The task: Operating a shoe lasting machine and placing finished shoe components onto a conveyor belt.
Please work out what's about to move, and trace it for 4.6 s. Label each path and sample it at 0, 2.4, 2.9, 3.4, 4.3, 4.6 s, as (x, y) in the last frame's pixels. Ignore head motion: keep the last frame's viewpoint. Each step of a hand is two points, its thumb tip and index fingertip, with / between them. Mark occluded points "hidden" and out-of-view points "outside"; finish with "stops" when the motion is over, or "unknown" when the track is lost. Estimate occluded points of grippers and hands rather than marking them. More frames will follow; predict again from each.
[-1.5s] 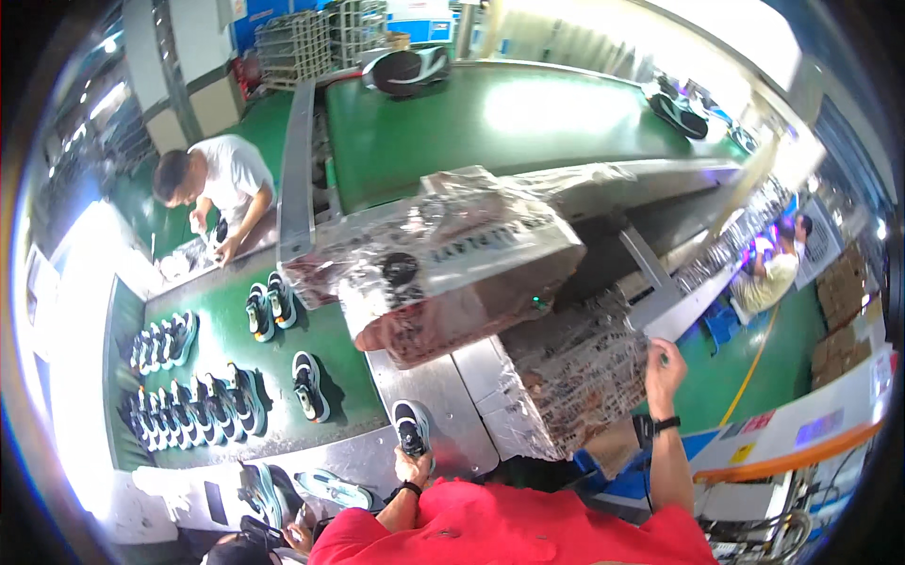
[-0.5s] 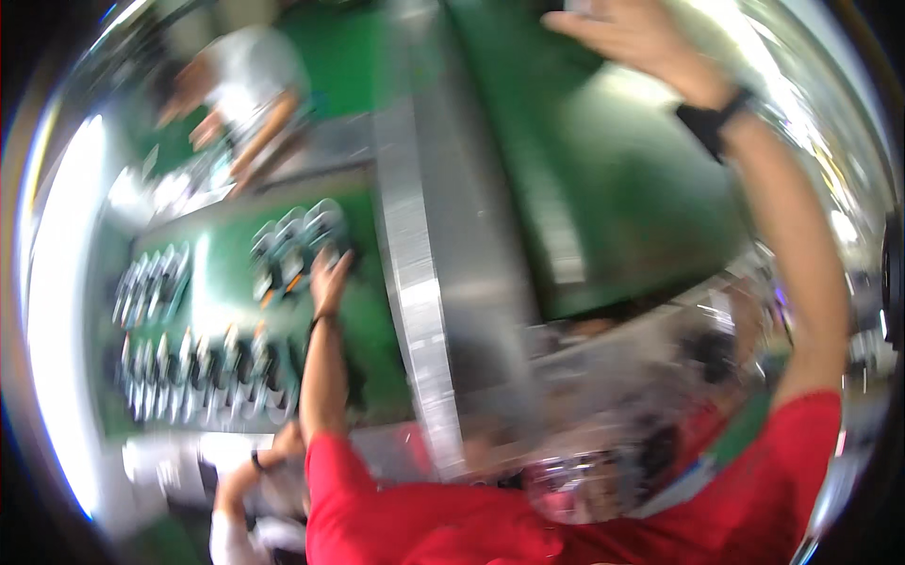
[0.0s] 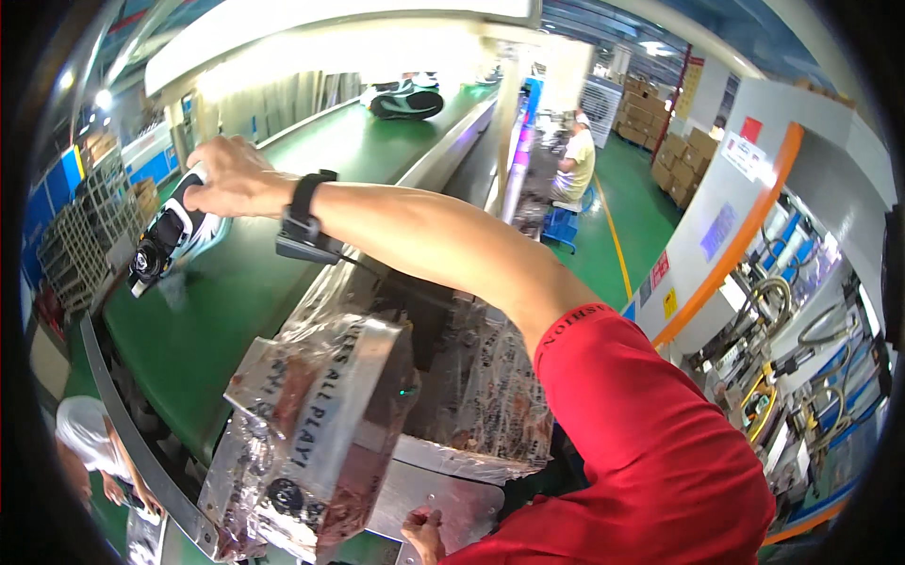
black and mint sneaker: (177, 233) (481, 358) stops
right hand: (194, 199)/(197, 164) (498, 365)/(492, 329) (502, 366)/(499, 338) stops

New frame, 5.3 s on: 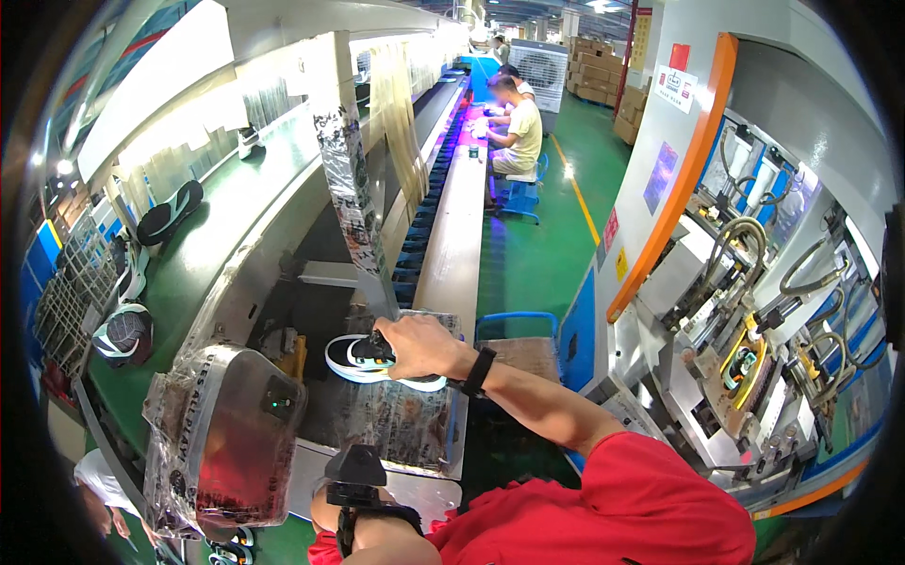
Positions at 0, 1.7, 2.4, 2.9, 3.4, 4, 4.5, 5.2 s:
black and mint sneaker: (379, 360) (375, 364) (380, 363) (383, 358) (423, 372) (768, 418) (787, 465) (734, 369)
black and mint sneaker: (740, 367) (740, 367) (740, 367) (740, 367) (740, 367) (740, 367) (737, 364) (667, 378)
right hand: (399, 365)/(391, 331) (399, 366)/(394, 335) (400, 367)/(393, 333) (401, 363)/(395, 333) (456, 392)/(458, 345) (764, 433)/(768, 425) (787, 473)/(796, 476) (737, 364)/(746, 367)

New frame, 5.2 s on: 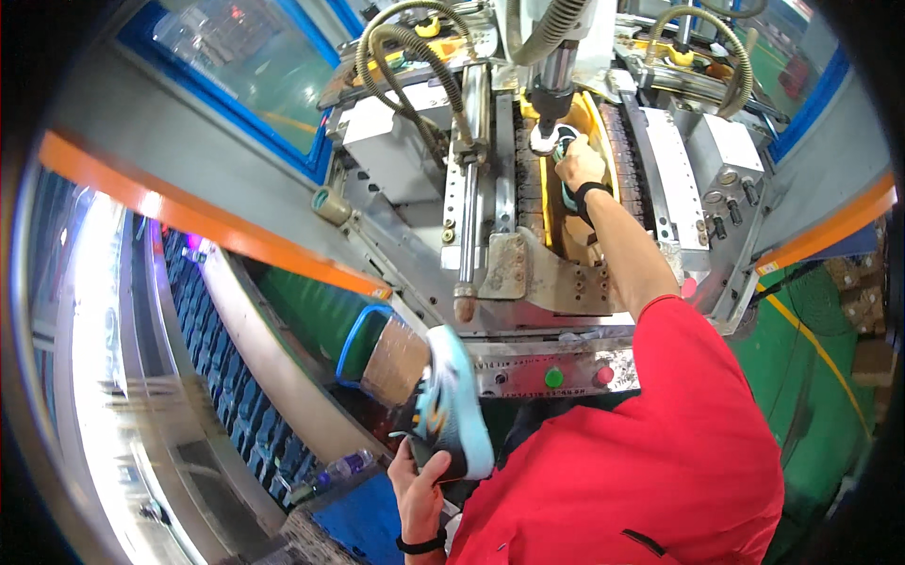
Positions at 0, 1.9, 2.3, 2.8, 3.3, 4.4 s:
black and mint sneaker: (447, 407) outside outside hidden hidden hidden
black and mint sneaker: hidden outside outside outside (483, 497) (668, 164)
black and mint sneaker: hidden hidden hidden hidden (753, 309) (602, 233)
left hand: (446, 453)/(433, 427) outside outside outside (484, 472)/(449, 430) (573, 258)/(573, 251)
right hand: (566, 156)/(582, 144) outside outside outside (522, 483)/(504, 413) (674, 152)/(685, 141)

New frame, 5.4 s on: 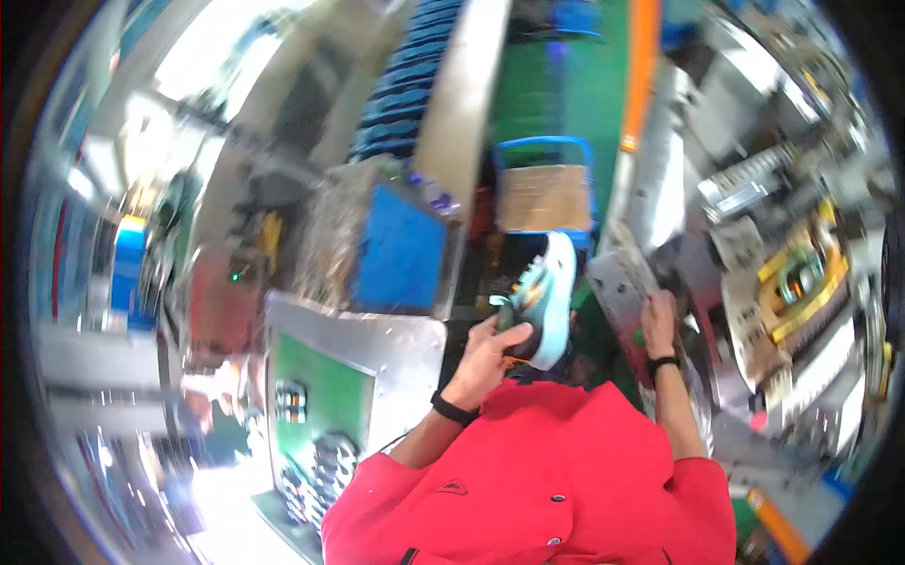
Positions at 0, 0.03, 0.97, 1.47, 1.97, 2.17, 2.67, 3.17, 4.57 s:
black and mint sneaker: (542, 304) (536, 308) (387, 405) (400, 417) (385, 399) stops
black and mint sneaker: (180, 250) (180, 250) (180, 250) (182, 256) (156, 263) (153, 243) (516, 242) (772, 405) (794, 262)
black and mint sneaker: hidden hidden hidden hidden hidden hidden hidden (822, 334) (595, 236)
left hand: (521, 325)/(527, 313) (517, 332)/(524, 321) (364, 413)/(362, 421) (366, 413)/(355, 424) (352, 395)/(349, 402) (364, 354)/(363, 340) (467, 302)/(491, 248) (783, 323)/(772, 292) (548, 278)/(548, 256)
right hand: (652, 298)/(652, 292) (650, 301)/(650, 294) (167, 231)/(152, 245) (171, 263)/(165, 270) (157, 258)/(140, 257) (157, 262)/(127, 240) (491, 325)/(551, 235) (756, 430)/(776, 423) (794, 261)/(809, 262)

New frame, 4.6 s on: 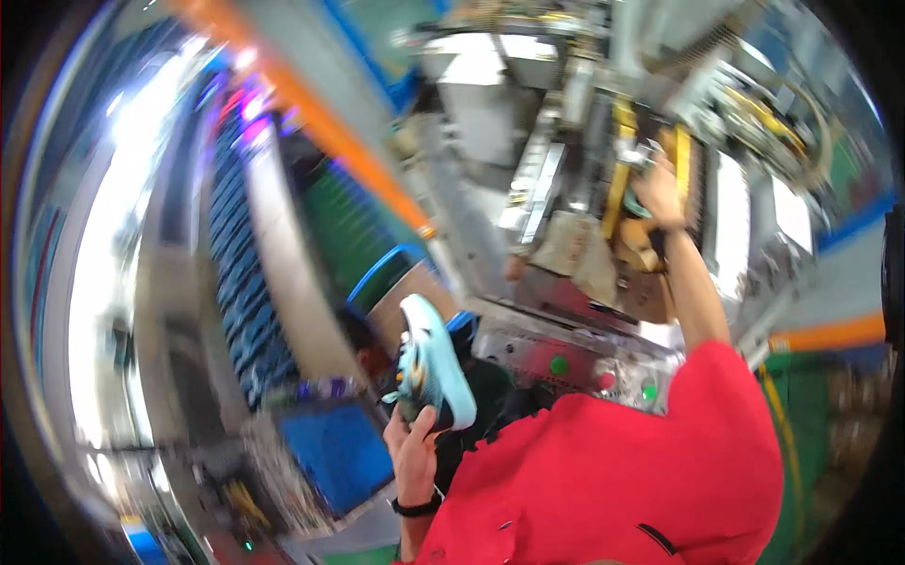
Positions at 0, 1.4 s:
black and mint sneaker: (430, 367) outside
left hand: (432, 409)/(424, 389) (374, 559)/(379, 558)
right hand: (639, 179)/(653, 163) (180, 540)/(170, 549)

